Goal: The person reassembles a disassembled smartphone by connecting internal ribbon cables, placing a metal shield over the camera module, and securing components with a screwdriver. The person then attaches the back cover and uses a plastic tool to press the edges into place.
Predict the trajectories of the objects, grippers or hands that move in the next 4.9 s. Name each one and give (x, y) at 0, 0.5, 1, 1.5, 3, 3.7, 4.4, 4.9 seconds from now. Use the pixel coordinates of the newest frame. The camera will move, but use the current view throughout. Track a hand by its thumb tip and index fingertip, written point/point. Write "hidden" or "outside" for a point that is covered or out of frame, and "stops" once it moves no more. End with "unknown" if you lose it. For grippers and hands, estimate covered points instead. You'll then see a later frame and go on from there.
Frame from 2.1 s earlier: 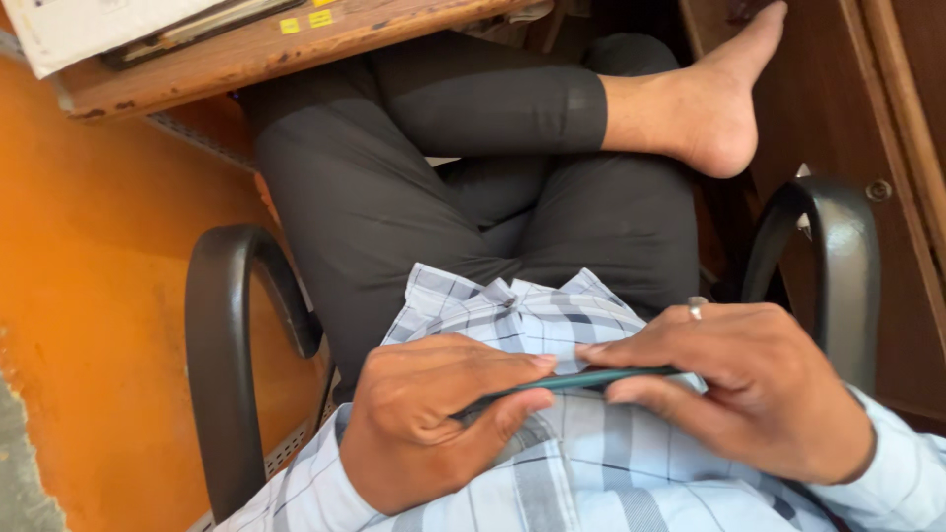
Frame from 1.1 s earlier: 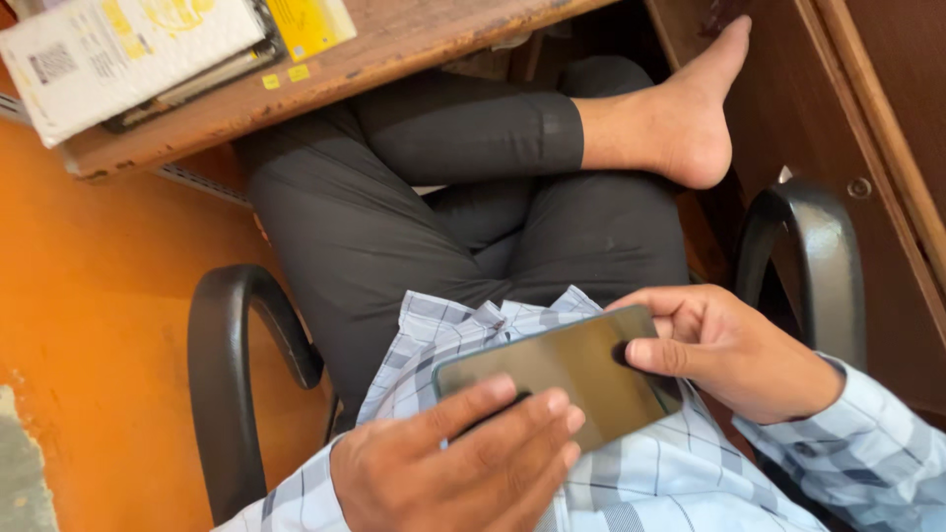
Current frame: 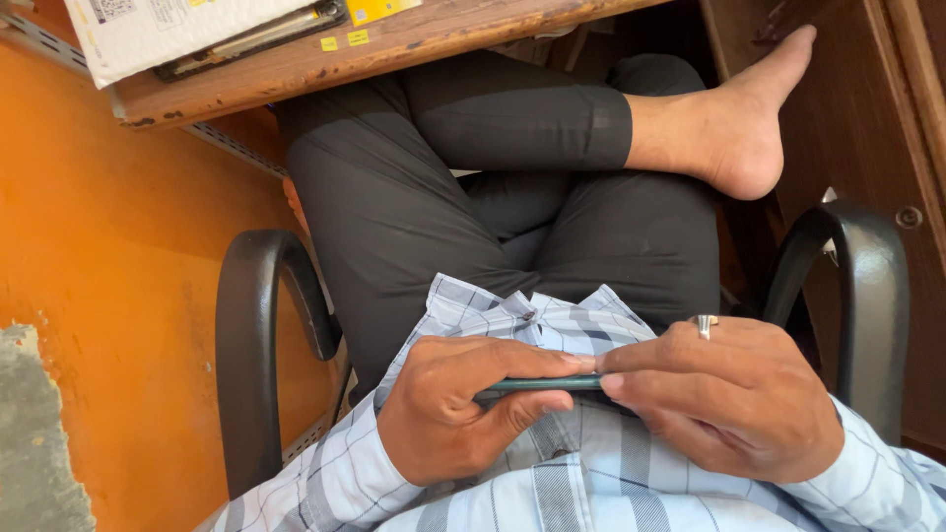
teal smartphone: (588, 384) (581, 397) (559, 372) hidden (563, 376) stops
left hand: (565, 408)/(572, 372) (570, 425)/(574, 382) (570, 382)/(567, 351) (885, 111)/(858, 100) (564, 390)/(567, 364) stops
right hand: (629, 395)/(620, 370) (630, 407)/(606, 382) (608, 386)/(592, 370) (606, 385)/(588, 366) (617, 383)/(589, 370) stops

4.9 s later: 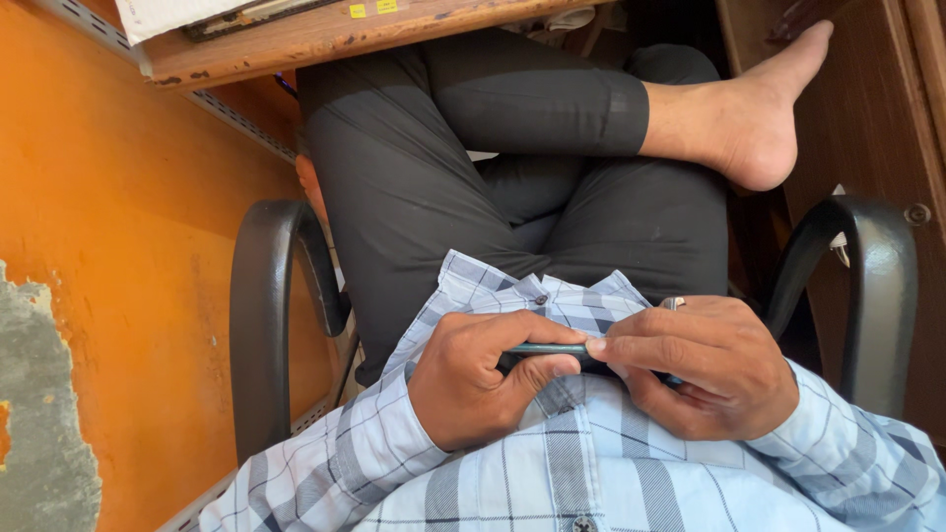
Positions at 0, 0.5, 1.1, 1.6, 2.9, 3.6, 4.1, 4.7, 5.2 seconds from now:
teal smartphone: (579, 353) (578, 351) (579, 349) (595, 276) (539, 112) (534, 191) (546, 177) (548, 191) (568, 213)
left hand: (575, 368)/(576, 343) (577, 366)/(580, 342) (574, 360)/(578, 337) (561, 284)/(561, 246) (539, 90)/(564, 76) (508, 200)/(505, 155) (749, 137)/(771, 85) (771, 141)/(811, 106) (717, 160)/(748, 126)
right hand: (626, 361)/(603, 343) (627, 360)/(603, 341) (624, 359)/(599, 336) (621, 283)/(623, 228) outside outside outside outside outside

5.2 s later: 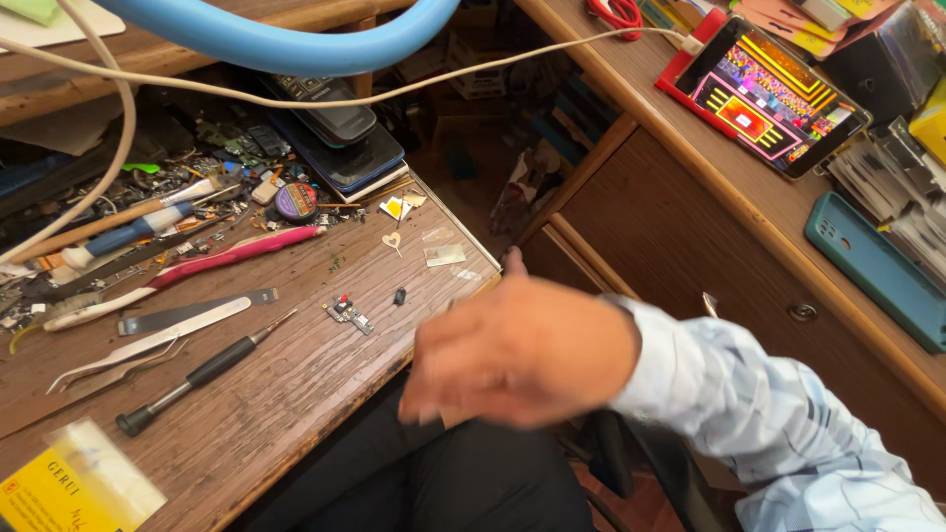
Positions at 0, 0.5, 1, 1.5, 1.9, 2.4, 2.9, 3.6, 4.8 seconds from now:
teal smartphone: outside outside outside outside hidden hidden hidden (383, 491) (226, 399)
small SIM card tray: hidden (427, 528) outside hidden hidden hidden hidden hidden hidden
left hand: (515, 415)/(519, 365) outside outside outside (551, 332)/(546, 304) (503, 266)/(544, 277) (541, 257)/(551, 262) (329, 485)/(311, 450) (133, 405)/(115, 386)
right hand: (456, 407)/(440, 416) outside/(417, 525) outside outside outside outside outside (437, 509)/(418, 500) (319, 430)/(328, 467)

